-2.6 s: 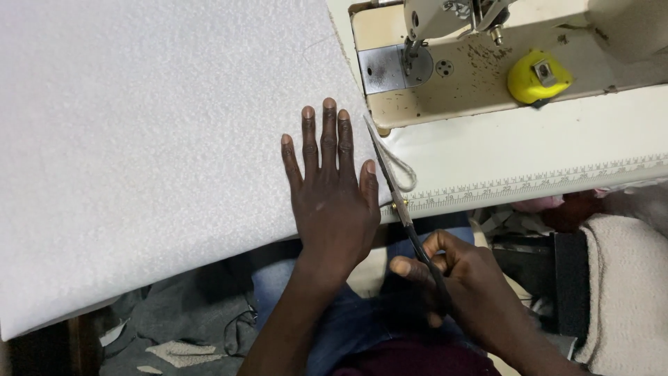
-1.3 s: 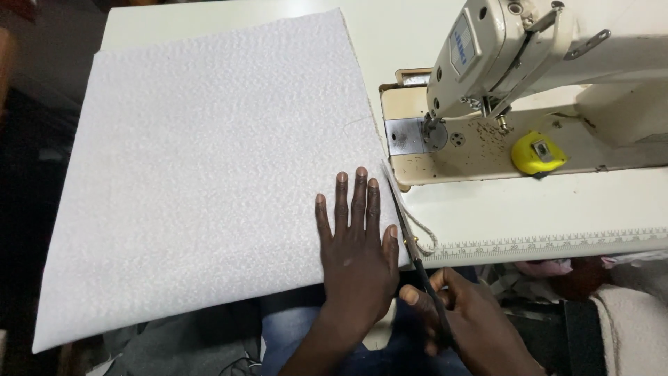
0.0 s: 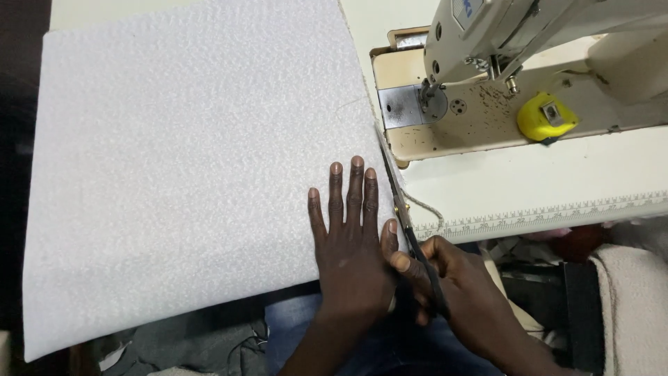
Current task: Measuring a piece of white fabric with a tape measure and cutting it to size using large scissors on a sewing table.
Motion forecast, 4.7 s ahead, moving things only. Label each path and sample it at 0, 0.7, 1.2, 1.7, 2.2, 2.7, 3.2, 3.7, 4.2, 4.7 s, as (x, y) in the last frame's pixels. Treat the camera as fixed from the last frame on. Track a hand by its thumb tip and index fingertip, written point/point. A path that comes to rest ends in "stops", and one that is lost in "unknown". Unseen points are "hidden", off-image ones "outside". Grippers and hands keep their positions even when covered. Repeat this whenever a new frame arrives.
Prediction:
folded white fabric: (204, 157) (206, 158) (220, 168) (227, 163) (221, 166) (217, 167) (214, 166) (213, 168) (210, 165) (208, 169)
large black-handled scissors: (403, 211) (404, 220) (407, 234) (406, 236) (405, 233) (405, 231) (400, 214) (400, 211) (396, 203) (397, 204)
left hand: (389, 221)/(371, 170) (344, 145)/(315, 101) (354, 173)/(326, 122) (356, 178)/(328, 126) (357, 185)/(329, 133) (355, 185)/(328, 134) (355, 185)/(328, 133) (355, 188)/(329, 136) stops
right hand: (395, 256)/(421, 279) (394, 260)/(426, 284) (394, 288)/(422, 303) (387, 289)/(427, 301) (385, 286)/(423, 298) (390, 283)/(422, 298) (388, 263)/(416, 285) (389, 257)/(419, 282) (386, 248)/(415, 273) (386, 248)/(419, 270)

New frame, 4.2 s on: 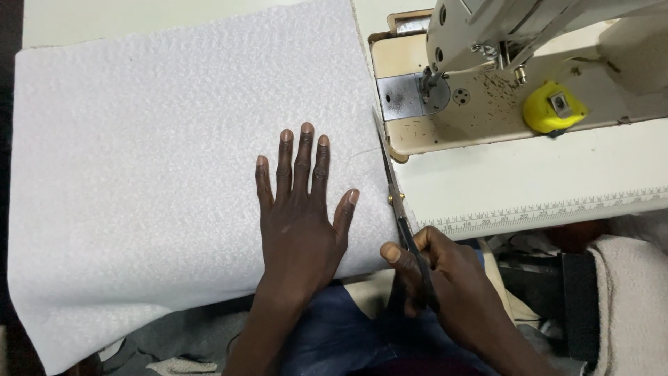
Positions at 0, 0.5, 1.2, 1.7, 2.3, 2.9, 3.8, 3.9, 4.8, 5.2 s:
folded white fabric: (198, 163) (196, 166) (193, 157) (185, 156) (179, 145) (183, 144) (183, 135) stops
large black-handled scissors: (397, 201) (397, 202) (390, 184) (387, 183) (384, 163) (379, 149) (375, 133) (373, 129) (368, 114) (365, 106)
left hand: (353, 191)/(326, 136) (354, 188)/(324, 135) (359, 149)/(342, 95) (358, 149)/(339, 95) (356, 145)/(336, 92) stops
right hand: (385, 247)/(415, 274) (386, 247)/(420, 271) (377, 232)/(408, 256) (377, 227)/(406, 250) (373, 203)/(408, 228) (372, 183)/(397, 211) (370, 163)/(391, 193) (369, 158)/(390, 190) (364, 139)/(384, 177) (363, 130)/(386, 167)

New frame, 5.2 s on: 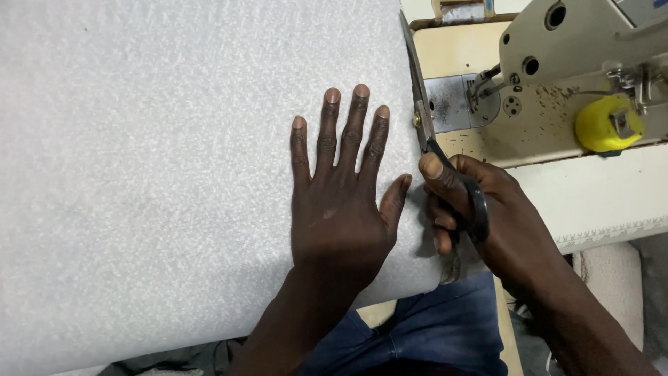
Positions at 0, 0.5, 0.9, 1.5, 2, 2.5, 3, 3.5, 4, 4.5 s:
folded white fabric: (186, 159) (186, 160) (189, 157) (184, 173) (187, 168) (191, 174) (191, 171) (199, 212) (220, 211) (228, 179)
large black-handled scissors: (426, 125) (428, 123) (422, 100) (428, 98) (430, 68) (441, 72) (433, 56) (471, 202) (460, 206) (664, 267)
thin white fabric strip: (454, 261) (454, 261) (454, 261) (454, 261) (454, 261) (454, 261) (454, 261) (454, 261) (466, 184) (566, 276)
left hand: (406, 174)/(386, 105) (409, 177)/(389, 108) (408, 177)/(386, 107) (410, 180)/(391, 108) (414, 176)/(397, 102) (420, 178)/(402, 104) (418, 175)/(399, 103) (416, 189)/(400, 117) (408, 167)/(384, 99) (412, 94)/(382, 29)
right hand: (422, 156)/(449, 204) (423, 152)/(445, 200) (417, 125)/(446, 188) (419, 120)/(444, 176) (415, 88)/(441, 147) (422, 81)/(443, 150) (411, 71)/(448, 130) (454, 274)/(503, 274) (462, 270)/(487, 255) (620, 326)/(641, 311)

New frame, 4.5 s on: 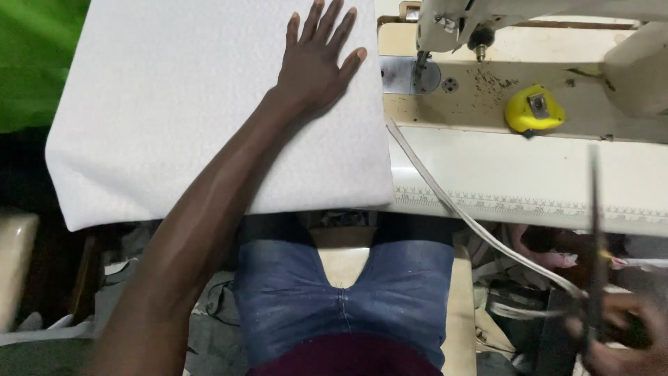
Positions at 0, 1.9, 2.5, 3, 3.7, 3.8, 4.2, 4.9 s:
folded white fabric: (230, 86) (219, 51) (223, 60) (228, 56) (245, 51) (250, 50) (243, 57) (253, 56)
large black-handled scissors: (598, 259) (625, 116) stops
left hand: (362, 51)/(353, 9) (279, 139)/(262, 100) (216, 121)/(183, 77) (72, 91)/(41, 61) (136, 85)/(112, 43) (138, 85)/(113, 43) (248, 39)/outside (163, 104)/(138, 66)
right hand: (546, 311)/(569, 299) (494, 141)/(516, 102) (284, 128)/(314, 73) (291, 125)/(324, 71) (316, 143)/(349, 82) (318, 145)/(352, 83) (319, 145)/(354, 83) (333, 145)/(370, 87)

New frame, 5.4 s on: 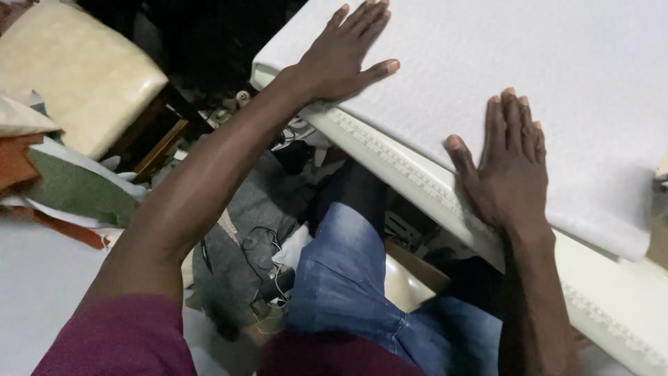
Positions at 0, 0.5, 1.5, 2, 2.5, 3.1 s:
folded white fabric: (491, 68) (502, 72) (490, 68) (520, 61) (521, 83) (517, 80)
right hand: (453, 138)/(497, 97) (455, 143)/(501, 100) (469, 145)/(515, 102) (551, 182)/(604, 148) (521, 221)/(583, 184) outside

